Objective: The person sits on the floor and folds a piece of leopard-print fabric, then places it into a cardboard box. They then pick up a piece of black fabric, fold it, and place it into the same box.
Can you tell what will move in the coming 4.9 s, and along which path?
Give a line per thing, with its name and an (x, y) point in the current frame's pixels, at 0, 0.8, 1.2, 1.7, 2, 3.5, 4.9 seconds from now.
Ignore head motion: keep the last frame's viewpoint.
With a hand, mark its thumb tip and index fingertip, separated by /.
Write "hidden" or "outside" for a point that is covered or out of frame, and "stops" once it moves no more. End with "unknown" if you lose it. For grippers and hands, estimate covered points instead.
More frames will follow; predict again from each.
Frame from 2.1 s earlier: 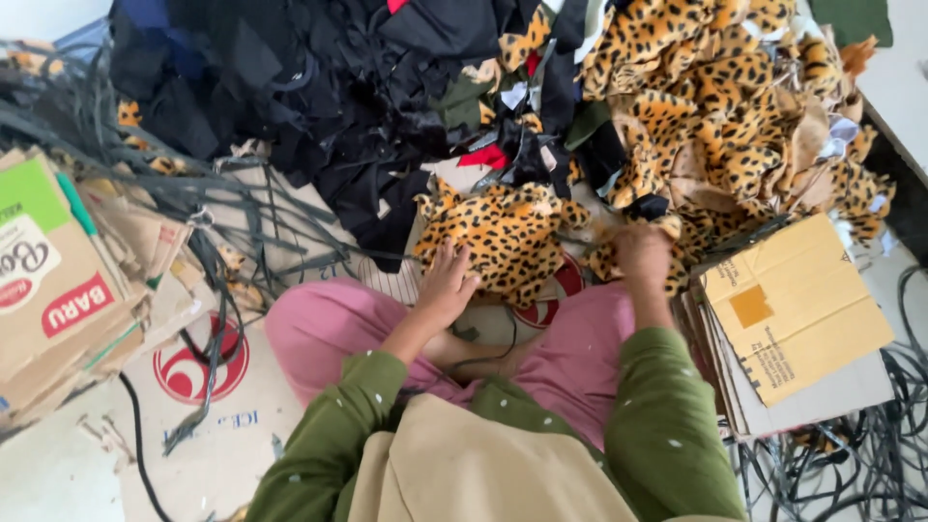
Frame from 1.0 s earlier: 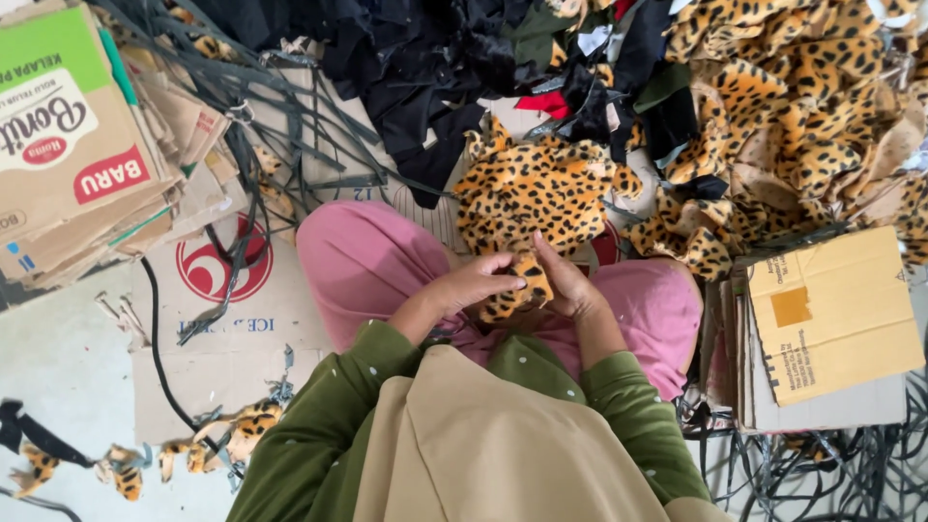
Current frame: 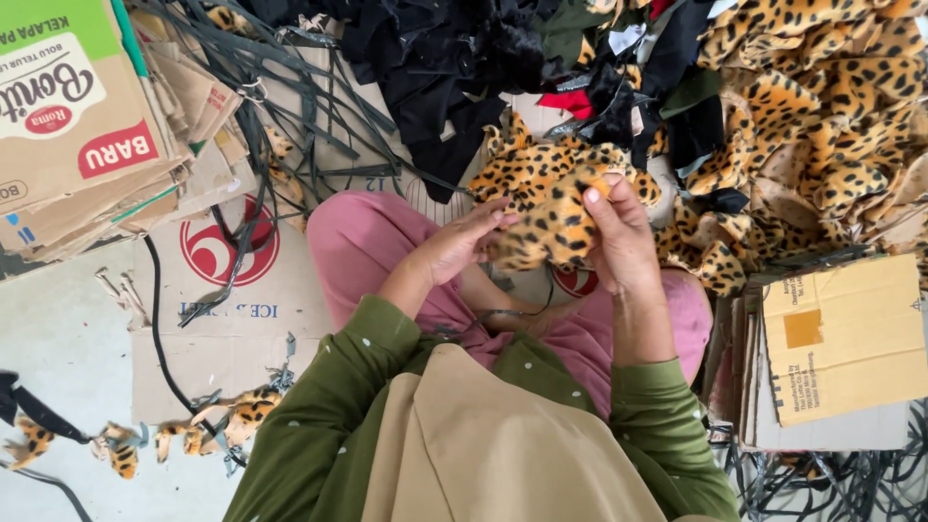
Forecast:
leopard-print fabric piece: (548, 228) (520, 209) (528, 192) (567, 214) stops
leopard-print fabric piece: hidden hidden hidden hidden hidden (533, 203) (517, 297)
left hand: (504, 213)/(509, 200) (481, 202)/(484, 170) (514, 237)/(516, 202) (509, 248)/(516, 205) (532, 251)/(542, 209) (520, 208)/(523, 165) (499, 243)/(507, 220)
right hand: (593, 192)/(593, 189) (554, 208)/(574, 202) (515, 214)/(532, 180) (513, 214)/(526, 183) (617, 242)/(631, 207) (651, 194)/(560, 206) (532, 288)/(533, 273)

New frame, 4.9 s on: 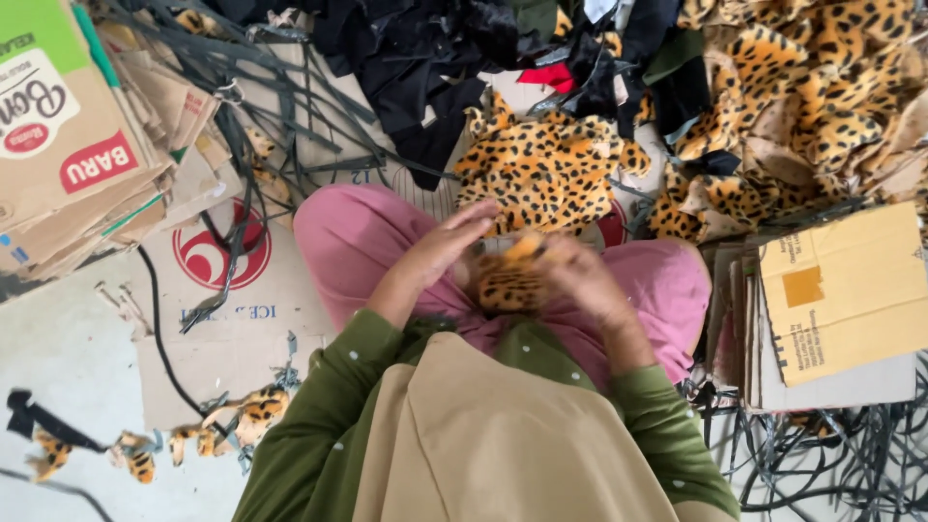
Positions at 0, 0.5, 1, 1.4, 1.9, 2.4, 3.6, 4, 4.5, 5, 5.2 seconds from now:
leopard-print fabric piece: (515, 276) (527, 175) (550, 199) (526, 177) (513, 181) (513, 181) (513, 181) (513, 181) hidden hidden hidden
yellow cardboard square: (844, 293) (844, 293) (844, 293) (844, 293) (844, 293) (844, 293) (833, 312) (743, 299) (573, 175) (539, 168) (541, 166)
left hand: (490, 221)/(496, 197) (489, 207)/(488, 192) (502, 190)/(504, 160) (502, 206)/(507, 152) (507, 211)/(506, 166) (580, 235)/(590, 182) (748, 271)/(732, 239) (678, 267)/(693, 243) (511, 206)/(510, 173) (497, 222)/(495, 165) (487, 215)/(504, 164)
right hand: (525, 263)/(525, 249) (585, 142)/(566, 139) (606, 198)/(622, 188) (529, 178)/(549, 139) (521, 171)/(535, 142) (607, 204)/(644, 160) (730, 290)/(736, 295) (775, 339)/(815, 347) (617, 214)/(637, 191) (569, 211)/(587, 161) (536, 218)/(529, 141)

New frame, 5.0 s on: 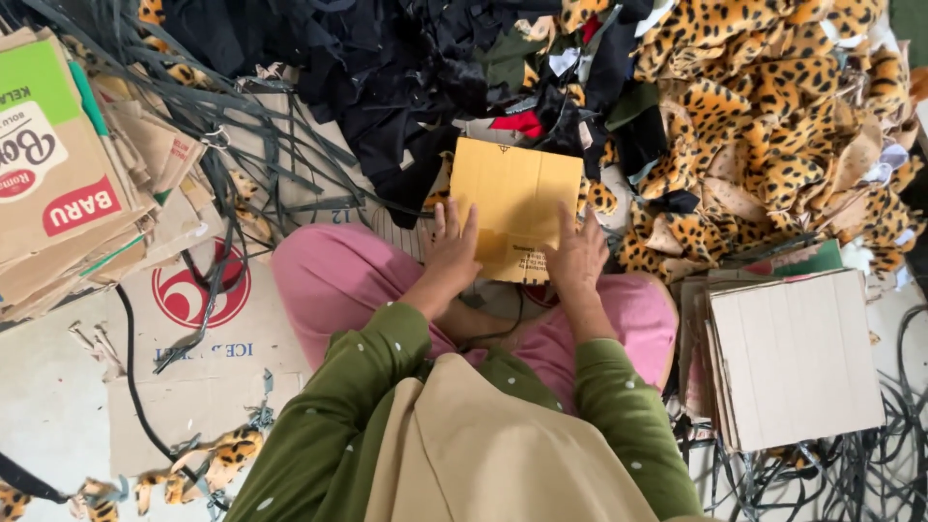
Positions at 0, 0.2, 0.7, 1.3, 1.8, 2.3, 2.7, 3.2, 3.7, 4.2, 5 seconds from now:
bunch of black fabric: hidden hidden hidden hidden hidden hidden hidden outside outside outside (829, 107)
left hand: (474, 260)/(471, 206) (465, 253)/(479, 206) (464, 259)/(474, 211) (475, 251)/(489, 191) (477, 247)/(488, 198) (480, 267)/(485, 211) (476, 261)/(488, 211) (480, 241)/(502, 191) (504, 22)/outside (490, 15)/outside (679, 206)/(701, 130)
right hand: (543, 249)/(558, 202) (511, 255)/(502, 184) (508, 256)/(489, 189) (512, 256)/(503, 189) (508, 256)/(498, 191) (500, 258)/(494, 212) (491, 265)/(487, 225) (491, 253)/(493, 223) (540, 1)/outside outside (886, 151)/(881, 130)

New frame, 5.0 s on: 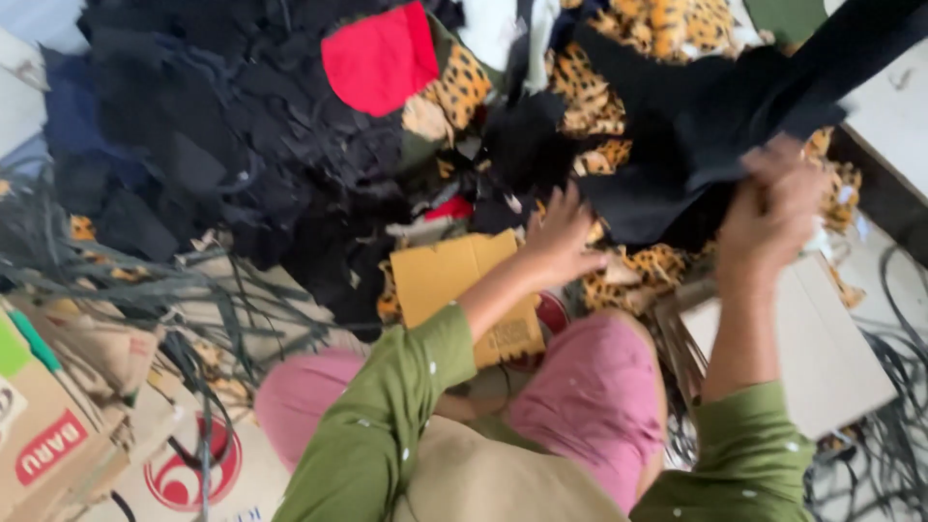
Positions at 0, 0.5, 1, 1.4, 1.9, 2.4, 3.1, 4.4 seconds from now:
bunch of black fabric: (696, 138) (625, 236) (630, 245) (623, 264) stops
black fabric piece: hidden hidden hidden (735, 260) (439, 375) (424, 399) (422, 391) (432, 386)
left hand: (601, 259)/(595, 184) (579, 350)/(578, 301) (504, 383)/(497, 342) (522, 346)/(530, 318) (417, 361)/(436, 342) (420, 379)/(433, 358) (420, 374)/(428, 353) (421, 366)/(429, 346)
right hand: (756, 173)/(743, 157) (649, 268)/(646, 252) (690, 221)/(696, 216) (689, 307)/(693, 306) (490, 356)/(489, 351) (438, 384)/(439, 373) (440, 412)/(444, 386) (415, 452)/(405, 411)

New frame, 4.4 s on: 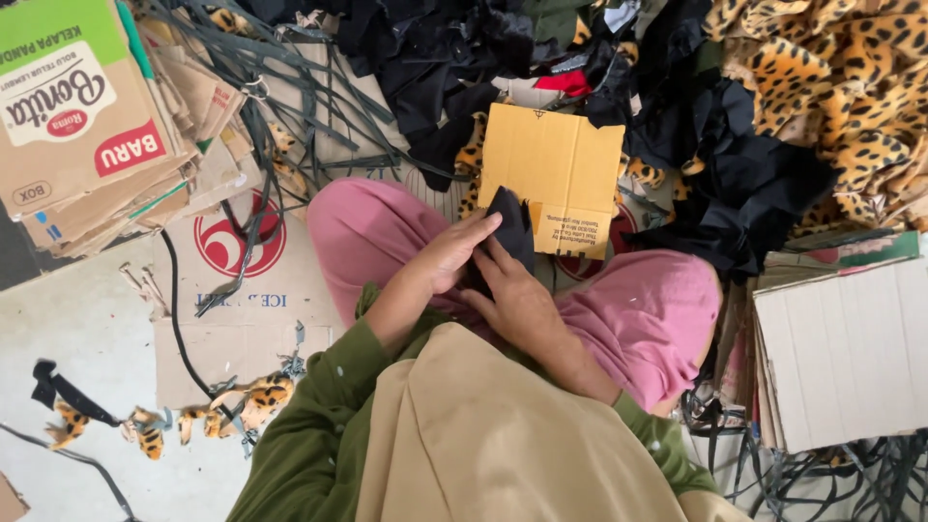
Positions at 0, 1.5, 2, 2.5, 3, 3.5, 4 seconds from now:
black fabric piece: (502, 239) (515, 269) (520, 272) (533, 256) (535, 266) (515, 242) (502, 250)
left hand: (498, 216)/(505, 207) (510, 246)/(506, 221) (506, 266)/(505, 256) (510, 252)/(507, 243) (519, 267)/(513, 251) (485, 219)/(495, 216) (496, 239)/(502, 221)
right hand: (467, 289)/(470, 249) (534, 218)/(532, 214) (556, 251)/(559, 237) (505, 264)/(517, 271) (610, 220)/(613, 209) (483, 300)/(467, 271) (539, 228)/(524, 225)

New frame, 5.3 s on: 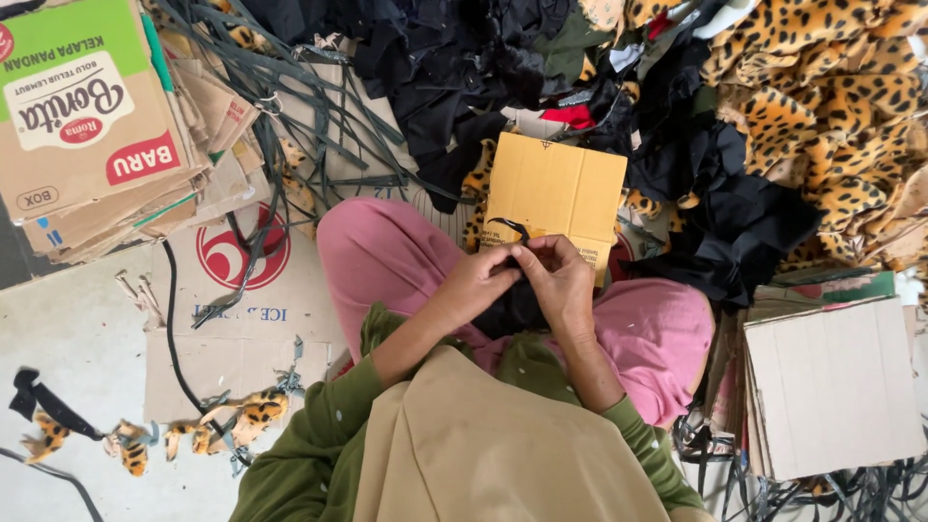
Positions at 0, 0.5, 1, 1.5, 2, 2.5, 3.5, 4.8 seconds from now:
left hand: (520, 270)/(527, 245) (515, 260)/(518, 234) (510, 258)/(508, 238) (521, 259)/(533, 238) (527, 257)/(533, 234) (515, 253)/(525, 242) (513, 262)/(512, 242) (503, 252)/(510, 234)
right hand: (519, 249)/(530, 242) (529, 258)/(533, 249) (521, 262)/(514, 254) (553, 241)/(546, 247) (540, 250)/(546, 245) (556, 244)/(527, 277) (514, 270)/(515, 245) (529, 260)/(543, 257)

